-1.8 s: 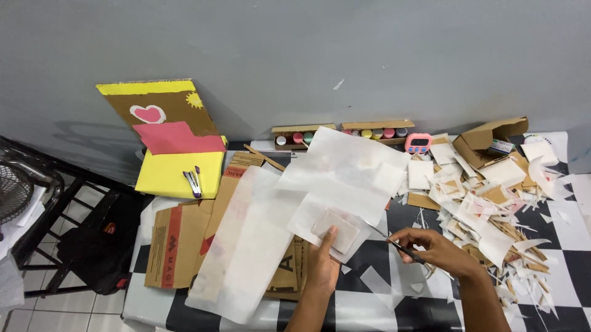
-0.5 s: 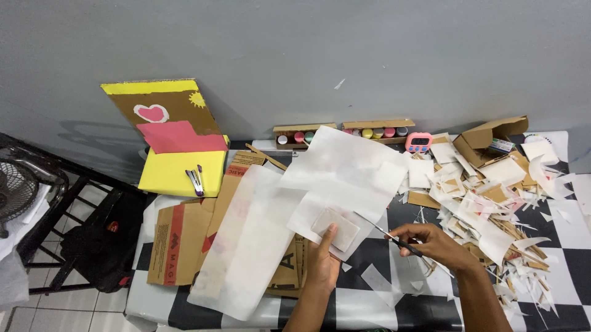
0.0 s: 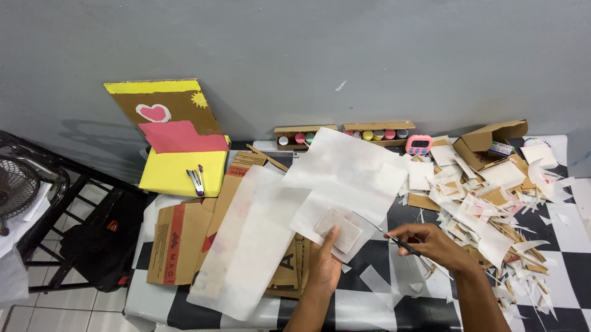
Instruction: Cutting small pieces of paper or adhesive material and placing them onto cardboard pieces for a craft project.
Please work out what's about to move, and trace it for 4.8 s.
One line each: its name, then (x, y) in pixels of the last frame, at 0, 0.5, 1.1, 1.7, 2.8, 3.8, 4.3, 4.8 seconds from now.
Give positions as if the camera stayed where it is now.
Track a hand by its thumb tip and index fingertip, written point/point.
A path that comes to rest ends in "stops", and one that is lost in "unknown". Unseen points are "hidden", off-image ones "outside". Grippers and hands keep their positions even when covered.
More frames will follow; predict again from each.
black-handled scissors: (392, 238) (391, 237) (390, 234) (385, 229) (385, 226) (383, 223) (407, 205) (380, 167)
large white paper sheet: (351, 172) (351, 172) (350, 172) (349, 172) (347, 171) (347, 171) (341, 174) (338, 190)
small cardboard square with a white face: (338, 231) (340, 232) (341, 231) (340, 230) (342, 230) (344, 230) (316, 233) (299, 253)
left hand: (335, 228)/(327, 211) (337, 229)/(329, 212) (339, 229)/(331, 212) (337, 228)/(330, 209) (340, 227)/(330, 211) (342, 229)/(333, 213) (314, 229)/(307, 214) (300, 249)/(298, 236)
right hand: (396, 252)/(386, 237) (395, 250)/(383, 236) (392, 246)/(381, 231) (389, 242)/(379, 229) (390, 237)/(387, 227) (386, 235)/(391, 226) (404, 224)/(398, 204) (373, 178)/(380, 159)

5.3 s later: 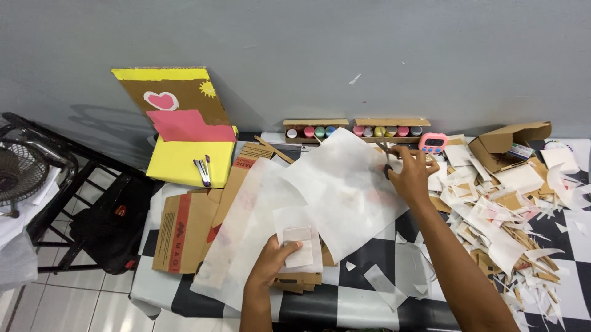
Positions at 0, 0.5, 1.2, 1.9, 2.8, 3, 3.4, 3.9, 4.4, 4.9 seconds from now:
black-handled scissors: (387, 157) (465, 180) (400, 243) (395, 242) (376, 225) stops
large white paper sheet: (346, 189) (398, 183) (429, 186) stops
small cardboard square with a white face: (298, 246) (331, 226) (348, 213) (348, 212) (350, 216) stops
small white paper piece: (294, 222) (327, 203) (351, 197) stops
left hand: (300, 241)/(300, 232) (331, 217)/(332, 207) (352, 209)/(351, 203) (352, 208)/(350, 199) (359, 211)/(354, 203) (355, 214)/(351, 205) stops
right hand: (387, 170)/(391, 151) (450, 185)/(466, 172) (396, 257)/(390, 248) (395, 251)/(387, 253) (371, 234)/(367, 229) stops

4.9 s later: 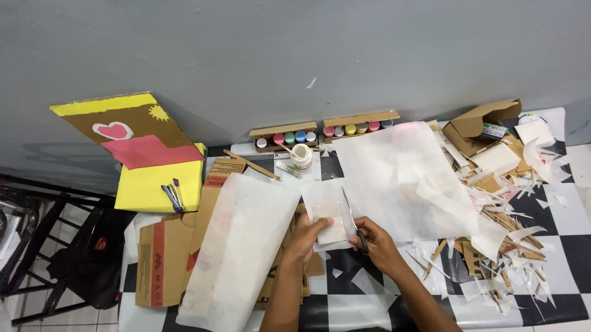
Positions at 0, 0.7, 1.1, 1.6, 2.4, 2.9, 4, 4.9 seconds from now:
black-handled scissors: (356, 226) (357, 227) (356, 227) (358, 230) (361, 241) (365, 237) (390, 226) (377, 209)
large white paper sheet: (403, 183) (402, 183) (402, 182) (403, 184) (401, 190) (393, 193) (363, 215) (348, 215)
small cardboard square with a white face: (329, 223) (330, 223) (330, 223) (330, 226) (329, 231) (335, 241) (309, 234) (305, 219)
small white paper piece: (326, 201) (327, 201) (327, 201) (327, 204) (327, 208) (330, 218) (307, 223) (306, 210)
left hand: (331, 219)/(330, 208) (331, 219)/(330, 209) (331, 219)/(328, 209) (332, 221)/(333, 210) (332, 228)/(329, 215) (338, 238)/(338, 226) (306, 240)/(313, 245) (305, 215)/(302, 197)
right hand: (348, 238)/(347, 231) (349, 238)/(348, 231) (349, 238)/(349, 232) (350, 241)/(350, 234) (358, 265)/(351, 251) (341, 253)/(347, 236) (357, 244)/(366, 209) (363, 229)/(364, 209)

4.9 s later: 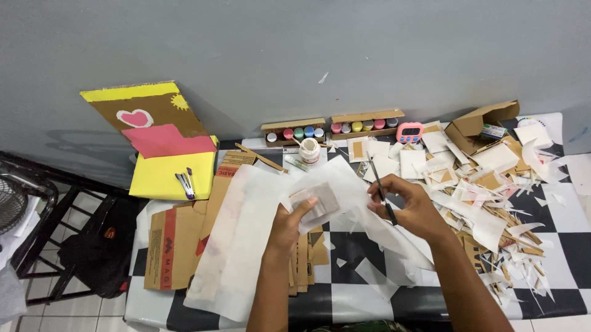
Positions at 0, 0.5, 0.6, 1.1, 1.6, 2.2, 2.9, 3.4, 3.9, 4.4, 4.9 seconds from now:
black-handled scissors: (382, 194) (383, 209) (379, 213) (368, 189) (386, 160) (375, 209) (374, 204) (372, 205) (375, 207) (374, 205) (371, 201)
large white paper sheet: (356, 198) (368, 214) (368, 214) (362, 233) (371, 229) (369, 231) (366, 226) stops
small cardboard square with a white face: (315, 202) (328, 190) (326, 190) (314, 185) (324, 170) (320, 175) (321, 178) (312, 181) stops
small white paper piece: (316, 194) (325, 179) (323, 179) (312, 175) (331, 160) (328, 168) (326, 171) (318, 172) stops
left hand: (315, 197)/(312, 182) (329, 189)/(332, 177) (326, 188)/(325, 175) (316, 183)/(316, 180) (327, 164)/(320, 160) (322, 167)/(318, 163) (324, 169)/(318, 167) (311, 174)/(307, 169) (311, 174)/(307, 166) stops
right hand: (369, 212)/(371, 194) (383, 207)/(391, 199) (379, 207)/(384, 203) (366, 192)/(367, 179) (376, 173)/(386, 157) (377, 229)/(367, 224) (371, 225)/(362, 211) (370, 228)/(362, 211) (372, 230)/(365, 214) (371, 230)/(366, 213) (367, 224)/(362, 208)

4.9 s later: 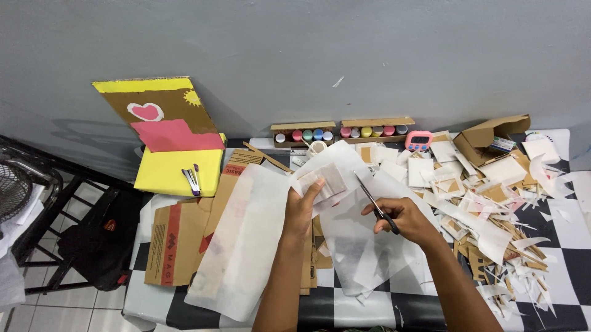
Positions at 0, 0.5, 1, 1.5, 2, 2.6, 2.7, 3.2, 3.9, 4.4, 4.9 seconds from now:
black-handled scissors: (378, 207) (373, 203) (368, 201) (369, 200) (375, 197) (375, 196) (373, 196) (369, 194) (361, 224) (334, 257) (319, 247)
large white paper sheet: (369, 231) (368, 229) (367, 229) (370, 229) (371, 229) (371, 230) (371, 230) (370, 228) (371, 212) stops
small cardboard square with a white face: (323, 183) (323, 183) (322, 184) (323, 185) (325, 186) (325, 188) (325, 188) (325, 189) (309, 208) (300, 218) (295, 216)
small white paper piece: (329, 175) (328, 174) (327, 176) (327, 176) (329, 177) (329, 179) (329, 179) (328, 182) (306, 206) (297, 215) (291, 212)
left hand: (325, 175)/(319, 167) (326, 176)/(320, 167) (323, 176)/(319, 168) (328, 180)/(322, 170) (327, 180)/(322, 171) (327, 182)/(321, 171) (326, 183)/(320, 172) (329, 182)/(323, 172) (304, 202)/(301, 197) (294, 216)/(299, 209) (289, 214)/(289, 208)
right hand: (372, 230)/(368, 213) (368, 227)/(364, 210) (363, 225)/(361, 209) (361, 222)/(359, 206) (359, 217)/(358, 204) (356, 215)/(360, 205) (358, 213)/(360, 204) (355, 211)/(359, 204) (361, 246)/(362, 229) (335, 278)/(338, 261) (316, 274)/(331, 259)

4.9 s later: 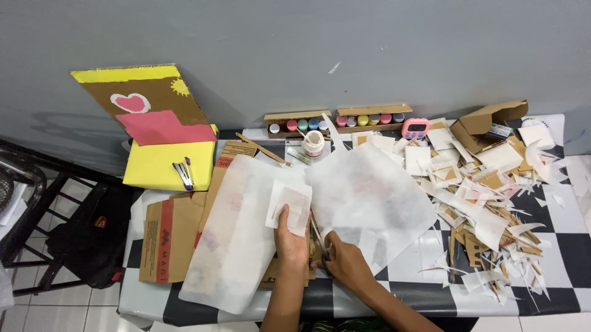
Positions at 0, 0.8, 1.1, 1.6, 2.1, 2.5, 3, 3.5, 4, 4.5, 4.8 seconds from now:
black-handled scissors: (320, 242) (309, 258) (314, 277) (314, 277) (314, 277) (314, 277) (314, 277) (314, 277) (314, 277) (314, 277) hidden
large white paper sheet: (369, 203) (369, 203) (370, 204) (421, 147) (438, 176) stops
small cardboard square with a white face: (293, 208) (287, 209) (288, 207) (303, 210) (322, 218) (342, 225) (346, 228) (353, 227) (353, 208) (354, 225) (371, 221)
small white paper piece: (289, 205) (285, 207) (286, 204) (300, 208) (318, 214) (334, 216) (340, 221) (327, 213) (342, 204) (336, 223) (326, 212)
left hand: (286, 206)/(286, 200) (281, 208)/(280, 202) (283, 205)/(281, 200) (300, 207)/(289, 200) (325, 218)/(315, 211) (342, 231)/(332, 221) (341, 224)/(338, 228) (322, 220)/(325, 223) (360, 233)/(353, 212) (326, 218)/(331, 216) (317, 215)/(325, 213)
right hand: (315, 265)/(330, 250) (311, 263)/(307, 245) (321, 234)/(321, 212) (403, 204)/(400, 186) (359, 220)/(361, 205) (348, 228)/(356, 234) (348, 230)/(354, 237) (358, 221)/(363, 225) (363, 220)/(357, 213) (355, 218)/(357, 223) (364, 214)/(365, 204)

